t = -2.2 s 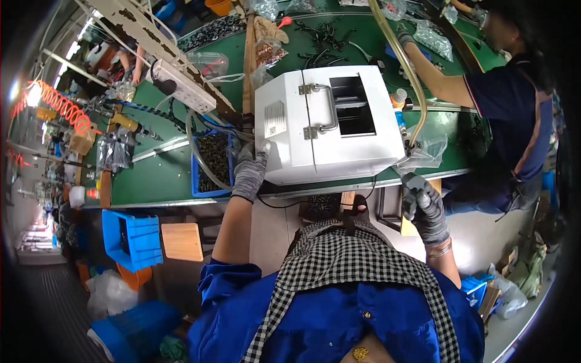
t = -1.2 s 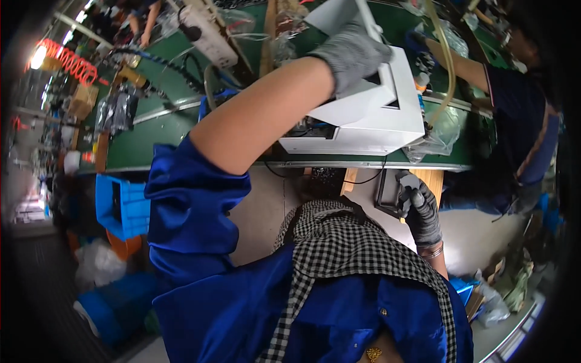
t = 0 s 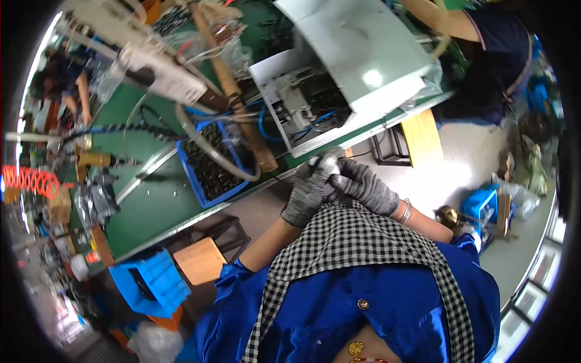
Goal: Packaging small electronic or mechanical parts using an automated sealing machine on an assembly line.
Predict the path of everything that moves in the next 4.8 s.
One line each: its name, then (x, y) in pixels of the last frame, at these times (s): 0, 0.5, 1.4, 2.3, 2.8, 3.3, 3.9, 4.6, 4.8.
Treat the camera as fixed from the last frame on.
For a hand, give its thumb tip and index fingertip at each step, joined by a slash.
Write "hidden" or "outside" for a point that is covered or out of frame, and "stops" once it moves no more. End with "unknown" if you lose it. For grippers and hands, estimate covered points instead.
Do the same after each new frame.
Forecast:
black curved lever part: (327, 162) (322, 164) (342, 182) hidden hidden hidden hidden hidden (312, 205)
left hand: (334, 170)/(329, 154) (331, 157)/(329, 156) (347, 170)/(341, 172) (290, 169)/(283, 170) (316, 168)/(304, 164) (281, 157)/(275, 149) (282, 151)/(281, 151) (296, 188)/(301, 193) (305, 202)/(311, 205)
right hand: (340, 173)/(332, 172) (386, 145)/(386, 144) (380, 116)/(378, 108) (327, 181)/(324, 178) (319, 159)/(317, 170) (341, 165)/(347, 176) (348, 171)/(354, 182) (297, 179)/(297, 188) (300, 192)/(304, 201)

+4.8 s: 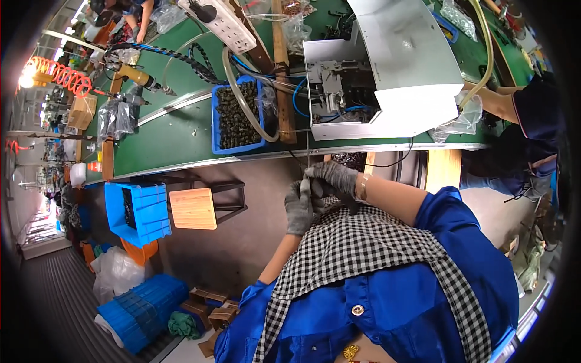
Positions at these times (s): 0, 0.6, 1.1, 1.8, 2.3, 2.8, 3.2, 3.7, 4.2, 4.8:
black curved lever part: (313, 189) (319, 182) (315, 146) (317, 142) (317, 140) (318, 138) (316, 137) (314, 134) stops
thin metal rod tool: (308, 151) (345, 123) (343, 93) (345, 84) (351, 84) (345, 85) (355, 88) (342, 84) stops
left hand: (308, 182)/(312, 188) (309, 194)/(307, 175) (309, 151)/(310, 136) (308, 144)/(309, 134) (307, 142)/(307, 133) (309, 139)/(308, 132) (307, 140)/(308, 133) (306, 137)/(305, 131) stops
right hand: (308, 171)/(307, 181) (354, 147)/(354, 165) (359, 110)/(360, 135) (358, 93)/(362, 108) (362, 94)/(364, 107) (355, 97)/(357, 112) (363, 99)/(363, 114) (351, 93)/(353, 108) (358, 93)/(358, 108) (357, 98)/(361, 116)

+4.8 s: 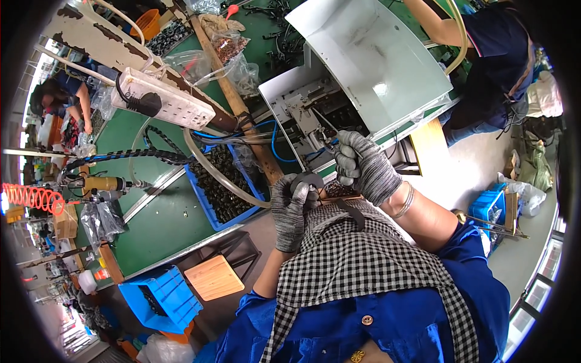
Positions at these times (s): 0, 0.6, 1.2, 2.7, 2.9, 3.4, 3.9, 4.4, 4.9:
thin metal rod tool: (327, 123) (331, 119) (336, 123) (341, 117) (343, 116) (341, 117) (338, 117) (340, 119) (345, 120)
right hand: (343, 131)/(355, 149) (344, 124)/(355, 142) (344, 130)/(354, 150) (341, 131)/(338, 153) (341, 130)/(337, 150) (338, 129)/(334, 151) (335, 128)/(331, 150) (337, 129)/(334, 153) (340, 130)/(337, 153)

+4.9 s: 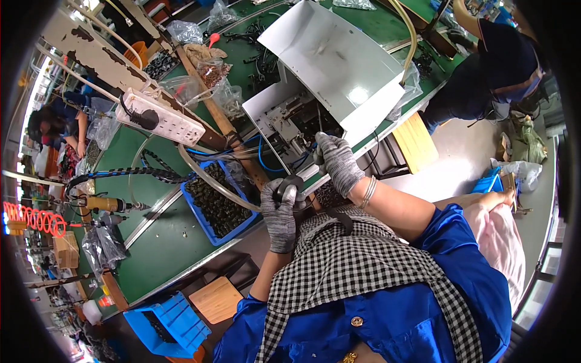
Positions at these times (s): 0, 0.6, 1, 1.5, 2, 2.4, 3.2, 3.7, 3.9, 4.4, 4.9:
black curved lever part: (291, 182) (270, 241) (270, 236) (270, 231) (270, 225) (239, 307) (264, 249) (267, 238) stops
thin metal rod tool: (320, 123) (313, 141) (336, 200) (342, 198) hidden hidden (303, 140) (325, 119) (319, 123) (316, 121) (313, 137)
left hand: (288, 187)/(282, 181) (270, 245)/(264, 238) (268, 285)/(270, 283) (486, 215)/(493, 207) (275, 229)/(269, 224) (252, 308)/(244, 307) (259, 248)/(256, 244) (263, 239)/(259, 236) (262, 240)/(259, 237) (262, 239)/(258, 237) (266, 238)/(264, 235)
right hand: (317, 132)/(317, 154) (323, 171)/(332, 192) (359, 215)/(362, 212) (362, 212)/(365, 207) (432, 276)/(432, 268) (418, 205)/(419, 195) (316, 149)/(329, 168) (323, 130)/(328, 148) (318, 135)/(323, 153) (316, 132)/(320, 149) (331, 162)/(337, 182)

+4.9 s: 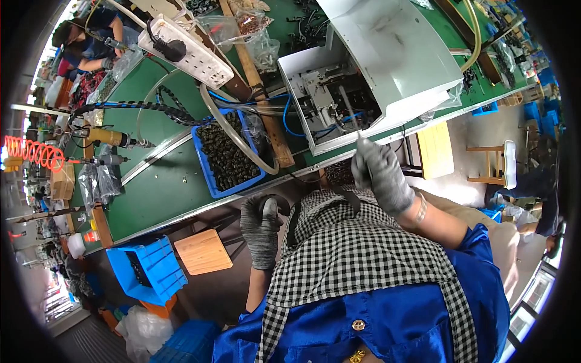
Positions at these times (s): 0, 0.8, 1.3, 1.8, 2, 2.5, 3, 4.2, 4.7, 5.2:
white hinged machine lid: (395, 50) (395, 50) (395, 50) (395, 50) (395, 50) (395, 50) (395, 50) (395, 50) (395, 50) (402, 35)
black curved lever part: (276, 201) (306, 190) (304, 181) (293, 86) (291, 91) (288, 110) (284, 126) (273, 197) (353, 191) (428, 162)
thin metal rod tool: (350, 112) (353, 154) (328, 138) (365, 154) (366, 157) (360, 164) (361, 164) (301, 153) hidden hidden
left hand: (272, 203)/(269, 199) (300, 185)/(301, 178) (294, 181)/(295, 171) (299, 86)/(282, 81) (295, 84)/(283, 82) (284, 117)/(271, 113) (284, 127)/(273, 124) (263, 209)/(253, 199) (353, 193)/(351, 181) (435, 102)/(426, 66)
right hand: (362, 142)/(362, 165) (367, 180)/(377, 191) (351, 157)/(367, 183) (385, 190)/(386, 209) (388, 193)/(388, 210) (380, 202)/(383, 210) (381, 197)/(385, 212) (300, 169)/(306, 161) (373, 186)/(356, 186) (431, 152)/(424, 164)

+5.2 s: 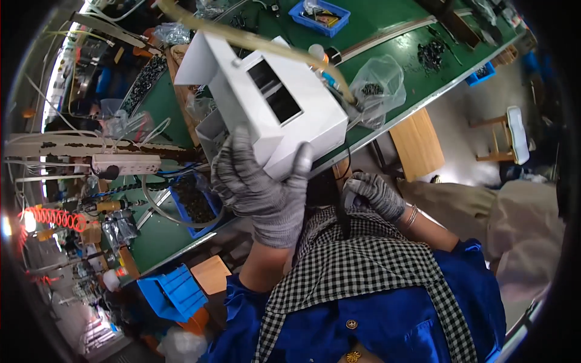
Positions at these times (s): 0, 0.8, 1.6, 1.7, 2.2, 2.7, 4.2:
white hinged machine lid: (227, 95) (203, 152) (215, 147) stops
black curved lever part: (351, 192) (364, 171) (290, 193) (284, 190) (283, 116) (267, 77) hidden
left hand: (295, 149)/(240, 131) (198, 193)/(194, 199) (298, 206)/(284, 174) (288, 200)/(278, 172) (251, 160)/(238, 148) (240, 148)/(227, 143) (232, 152)/(224, 146)
right hand: (351, 181)/(349, 194) (373, 160)/(362, 165) (293, 174)/(293, 171) (292, 181)/(290, 172) (286, 129)/(283, 110) (283, 91)/(276, 83) (269, 98)/(253, 81)

